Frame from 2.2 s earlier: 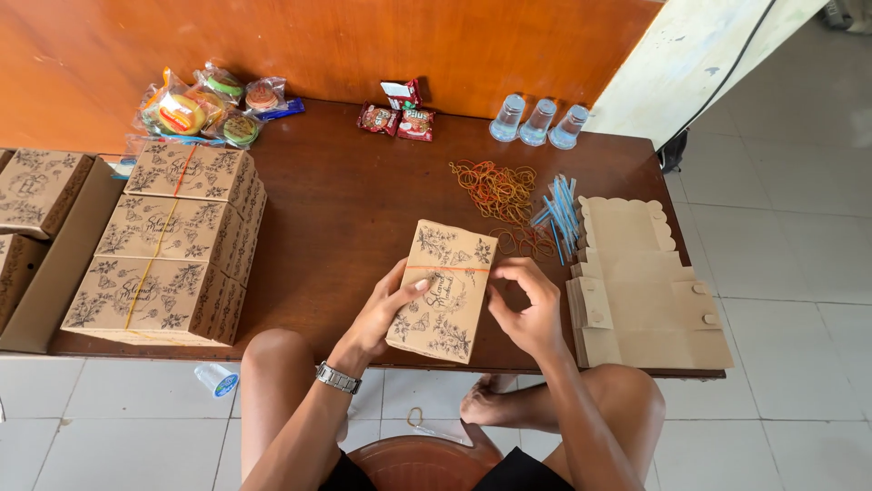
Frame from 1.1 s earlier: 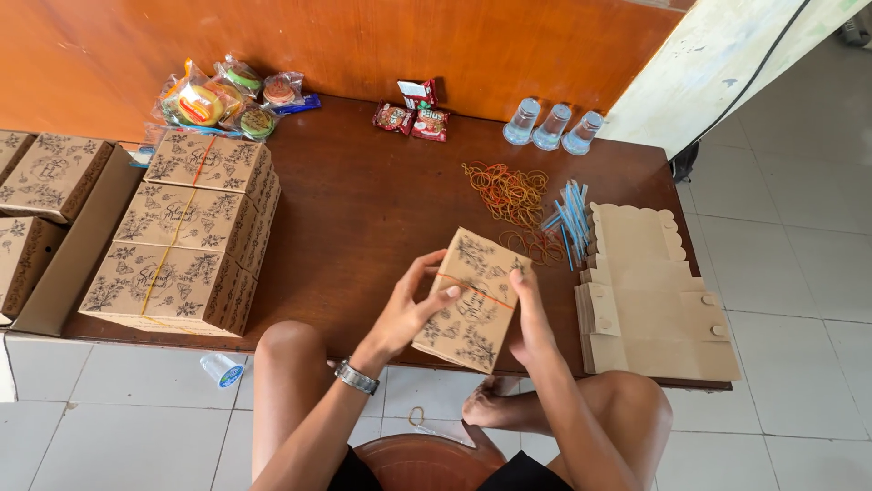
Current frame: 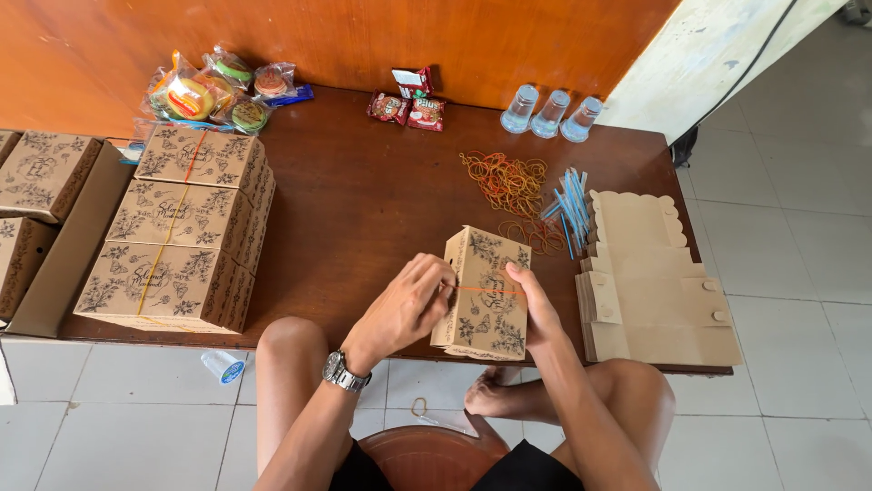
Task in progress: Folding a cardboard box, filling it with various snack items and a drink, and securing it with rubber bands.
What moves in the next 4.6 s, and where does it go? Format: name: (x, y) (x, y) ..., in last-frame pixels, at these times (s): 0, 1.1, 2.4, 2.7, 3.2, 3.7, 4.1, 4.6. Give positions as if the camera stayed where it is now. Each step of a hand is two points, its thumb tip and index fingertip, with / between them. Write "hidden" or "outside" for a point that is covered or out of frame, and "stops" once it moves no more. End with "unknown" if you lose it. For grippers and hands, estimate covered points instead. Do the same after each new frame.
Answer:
floral-printed cardboard snack box: (485, 293) (456, 276) (466, 294) (450, 278) (445, 284) stops
red rubber band: (488, 291) (461, 264) (472, 288) (453, 276) (447, 281) stops
left hand: (448, 293)/(449, 295) (438, 267)/(442, 243) (416, 246)/(425, 257) (416, 256)/(403, 246) (405, 270)/(402, 251) (401, 271)/(386, 247) (414, 278)/(400, 250) (417, 286)/(399, 255)
right hand: (504, 260)/(483, 268) (498, 279)/(501, 282) (498, 276)/(499, 257) (478, 272)/(491, 262) (482, 284)/(487, 274) (490, 284)/(493, 264) (476, 283)/(487, 258) (475, 286)/(486, 260)

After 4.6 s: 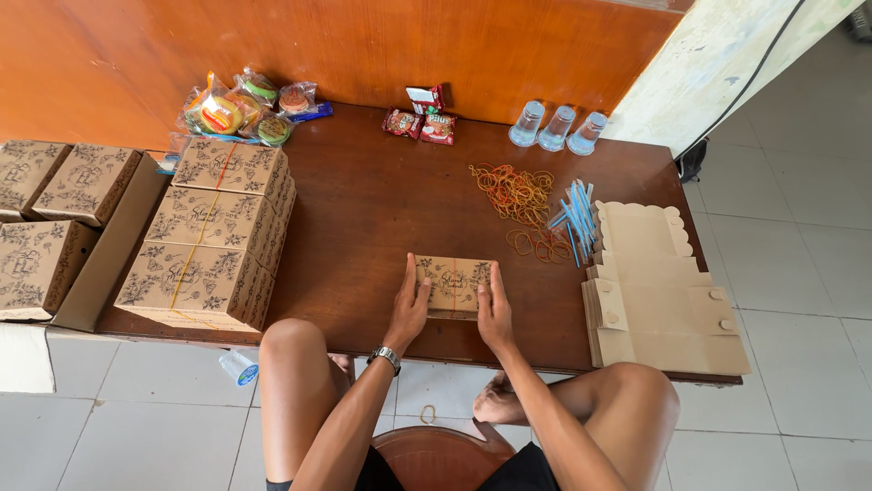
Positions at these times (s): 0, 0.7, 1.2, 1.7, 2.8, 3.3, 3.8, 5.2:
floral-printed cardboard snack box: (452, 286) (453, 286) (455, 286) (454, 287) (455, 289) (451, 291) (458, 278) (248, 134)
red rubber band: (454, 284) (455, 283) hidden hidden (454, 288) (451, 288) (460, 276) (244, 126)
left hand: (426, 283)/(410, 255) (433, 283)/(412, 252) (453, 286)/(447, 259) (451, 289)/(447, 261) (454, 295)/(425, 253) (438, 289)/(408, 271) (438, 280)/(417, 258) (191, 110)/(177, 116)
right hand: (482, 285)/(493, 261) (480, 287)/(490, 262) (457, 295)/(461, 267) (456, 296)/(460, 267) (446, 329)/(474, 268) (447, 321)/(492, 261) (453, 310)/(503, 254) (300, 125)/(305, 111)

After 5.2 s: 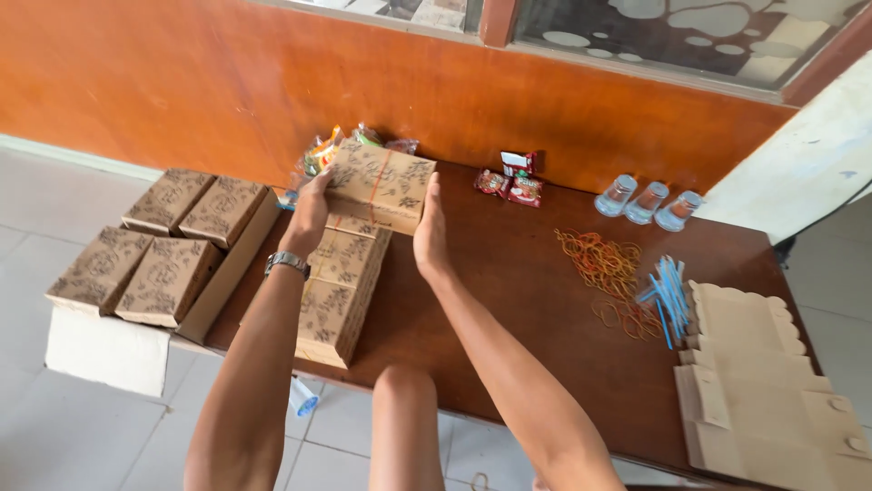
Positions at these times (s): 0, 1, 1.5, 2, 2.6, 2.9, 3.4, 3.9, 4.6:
floral-printed cardboard snack box: (380, 187) (343, 194) stops
red rubber band: (379, 180) (342, 188) stops
left hand: (344, 164)/(322, 166) (300, 176)/(307, 161) (298, 179)/(303, 169) (300, 172)/(292, 186) (298, 175)/(292, 189) (286, 169)/(292, 176) (444, 214)/(451, 200) (494, 297)/(486, 292) (496, 301)/(485, 297)
right hand: (435, 186)/(434, 172) (400, 190)/(394, 177) (380, 194)/(389, 181) (374, 196)/(387, 194) (372, 195)/(382, 199) (414, 196)/(423, 204) (683, 322)/(699, 323) (696, 390)/(731, 371) (698, 387)/(717, 374)

